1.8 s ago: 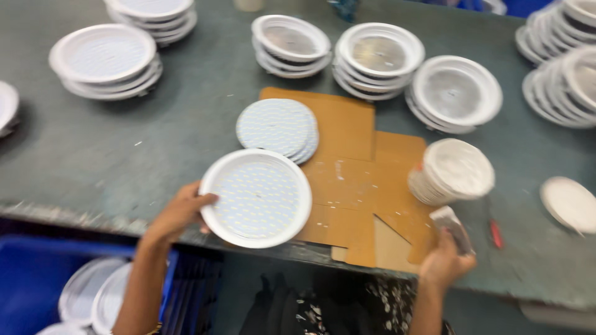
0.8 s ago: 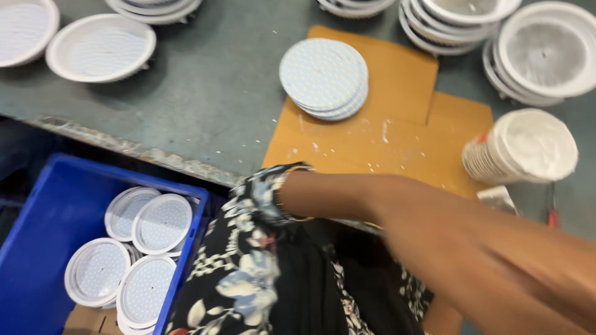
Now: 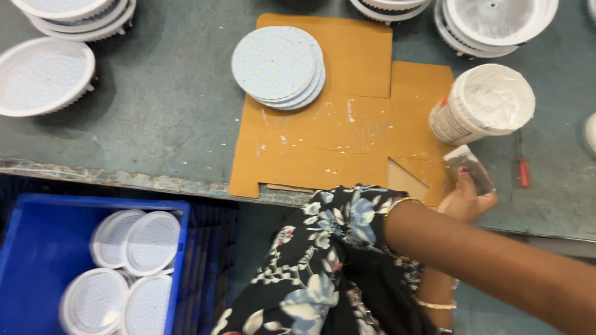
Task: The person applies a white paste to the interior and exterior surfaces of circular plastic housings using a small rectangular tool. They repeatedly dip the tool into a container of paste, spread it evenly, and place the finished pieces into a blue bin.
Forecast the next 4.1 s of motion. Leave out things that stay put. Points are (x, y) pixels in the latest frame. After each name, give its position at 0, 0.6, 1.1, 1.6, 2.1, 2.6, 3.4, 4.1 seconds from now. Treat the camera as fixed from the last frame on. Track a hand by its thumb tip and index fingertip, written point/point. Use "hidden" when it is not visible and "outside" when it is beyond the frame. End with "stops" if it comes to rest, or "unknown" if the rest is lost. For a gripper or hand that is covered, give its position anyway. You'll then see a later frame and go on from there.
small metal scraper: (468, 168) (471, 168) (472, 170) (473, 170) (475, 170) (476, 168) (389, 133) (387, 151)
white housing with bare metal interior: outside outside outside outside (432, 22) (378, 143) (371, 147) (367, 141)
left hand: (457, 171)/(476, 174) (453, 172)/(466, 171) (515, 158)/(515, 158) outside (385, 55)/(385, 52) (332, 154)/(339, 113) (357, 90)/(339, 109) (350, 84)/(340, 84)
right hand: (464, 168)/(482, 170) (465, 169)/(480, 167) (463, 174)/(474, 167) (467, 173)/(473, 164) (471, 171)/(477, 161) (474, 174)/(481, 162) (394, 165)/(386, 132) (399, 170)/(384, 140)

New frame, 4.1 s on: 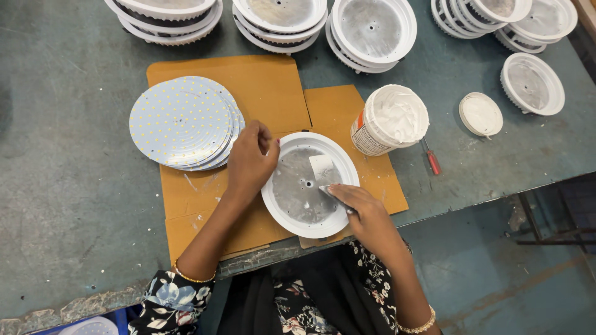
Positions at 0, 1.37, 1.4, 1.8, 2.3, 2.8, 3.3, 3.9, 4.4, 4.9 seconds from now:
small metal scraper: (335, 197) (326, 165) (326, 166) (330, 172) (306, 189) (294, 183) (306, 189) (404, 110) (390, 122) (412, 106)
left hand: (279, 141)/(269, 142) (313, 164)/(315, 158) (314, 164)/(315, 159) (317, 173)/(318, 165) (265, 129)/(265, 148) (282, 149)/(267, 166) (284, 150)/(268, 165) (287, 149)/(271, 166) stops
right hand: (352, 211)/(330, 188) (315, 208)/(347, 184) (314, 209)/(347, 184) (340, 195)/(347, 182) (301, 189)/(305, 180) (292, 191)/(296, 184) (302, 196)/(307, 186) (409, 109)/(408, 91) (396, 127)/(378, 116) (416, 108)/(402, 92)

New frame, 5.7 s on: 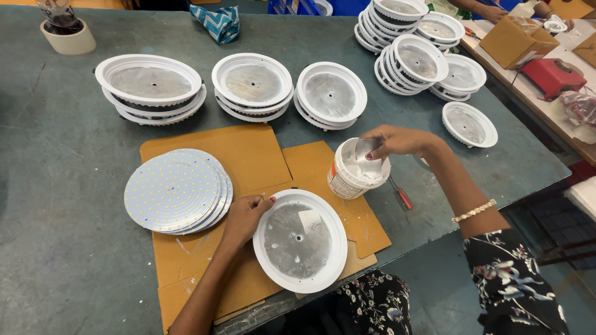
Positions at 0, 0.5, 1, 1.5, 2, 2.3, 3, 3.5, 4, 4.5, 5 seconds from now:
small metal scraper: (369, 150) (361, 163) (378, 145) (370, 167) (310, 215) (310, 227) (330, 209) (307, 195) (289, 243) (321, 226) (314, 248)
white housing with bare metal interior: (300, 239) (297, 237) (300, 237) (301, 235) (295, 227) (297, 228) (301, 228) (302, 229) (302, 228) (301, 228) (299, 224)
left hand: (273, 198)/(259, 219) (270, 195)/(258, 215) (273, 193)/(265, 213) (265, 195)/(270, 206) (262, 193)/(259, 215) (263, 193)/(258, 215) (271, 197)/(263, 218) stops
right hand: (369, 160)/(357, 151) (363, 170)/(351, 161) (380, 144)/(369, 138) (378, 165)/(369, 156) (317, 232)/(313, 210) (319, 249)/(309, 227) (330, 203)/(334, 211) (303, 196)/(309, 201) (306, 251)/(278, 234) (337, 232)/(319, 221) (311, 249)/(309, 243)

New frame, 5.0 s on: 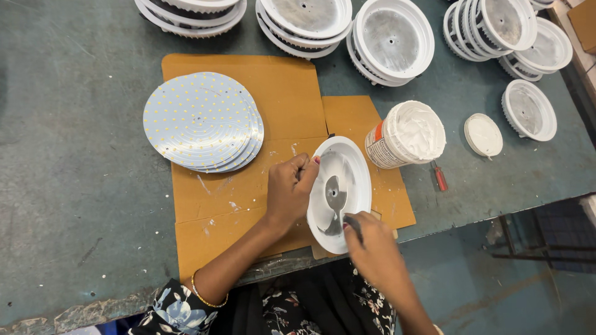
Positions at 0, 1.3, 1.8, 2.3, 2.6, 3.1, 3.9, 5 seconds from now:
small metal scraper: (350, 223) (359, 179) (337, 215) (350, 224) (360, 177) (372, 190) (350, 166) (325, 228)
right hand: (348, 225)/(344, 216) (355, 177)/(356, 173) (344, 223)/(325, 207) (351, 229)/(340, 215) (365, 184)/(356, 171) (371, 195)/(362, 181) (346, 166)/(348, 169) (345, 245)/(315, 224)

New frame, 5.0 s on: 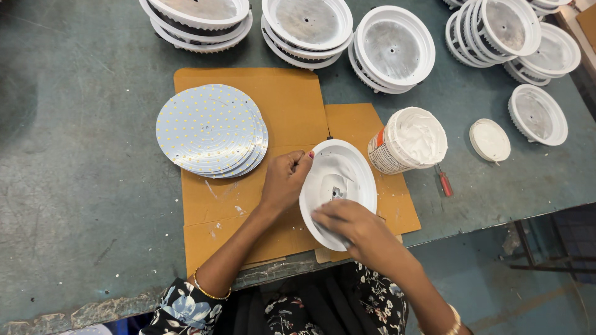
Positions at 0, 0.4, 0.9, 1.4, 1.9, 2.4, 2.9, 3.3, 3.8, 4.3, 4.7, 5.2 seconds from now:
small metal scraper: (326, 220) (375, 205) (350, 190) (350, 221) (349, 232) (332, 181) (319, 173) (369, 180) (397, 180) (410, 137) (423, 139) (442, 147)
white housing with bare metal interior: (337, 195) (338, 191) (336, 190) (331, 190) (336, 193) (339, 197) (344, 200) (355, 202) (402, 222) (457, 274) stops
left hand: (310, 156)/(300, 175) (309, 154)/(300, 174) (309, 153)/(295, 175) (307, 152)/(296, 175) (307, 152)/(296, 175) (306, 154)/(300, 174) (306, 155)/(296, 175) (305, 155)/(297, 173) (304, 155)/(294, 161) (261, 140)/(197, 90) (254, 144)/(199, 93) (247, 127)/(186, 76)
right hand: (346, 236)/(316, 215) (372, 212)/(365, 194) (351, 193)/(344, 178) (356, 225)/(342, 209) (355, 233)/(343, 219) (343, 192)/(329, 173) (329, 185)/(315, 168) (372, 185)/(361, 171) (402, 197)/(399, 178) (413, 151)/(416, 128) (421, 143)/(432, 129) (446, 153)/(450, 136)

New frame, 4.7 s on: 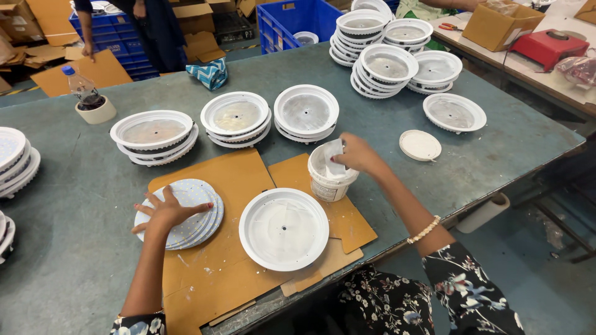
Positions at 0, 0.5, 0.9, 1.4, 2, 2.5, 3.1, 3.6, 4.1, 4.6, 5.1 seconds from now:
small metal scraper: (335, 156) (346, 157) (331, 154) (266, 190) (293, 175) (290, 186) (296, 184) (278, 227) (291, 204) (291, 212) (284, 221)
round LED board: (175, 212) (167, 209) (224, 188) (271, 197) (274, 199) (278, 202) (282, 205) (276, 207) (273, 206) (267, 202) (264, 194)
left hand: (212, 208)/(166, 187) (193, 195)/(148, 178) (184, 187)/(217, 168) (229, 195)/(264, 181) (241, 193)/(272, 183) (251, 197)/(277, 192) (267, 201)/(283, 190) (246, 196)/(271, 191) (238, 193)/(265, 184) (241, 202)/(262, 190) (262, 203)/(258, 170)
right hand: (333, 160)/(339, 147) (349, 160)/(348, 147) (335, 156)/(324, 149) (271, 200)/(269, 173) (296, 180)/(289, 164) (297, 193)/(289, 181) (291, 186)/(289, 174) (287, 229)/(269, 214) (305, 213)/(291, 196) (292, 214)/(287, 202) (277, 221)/(277, 218)

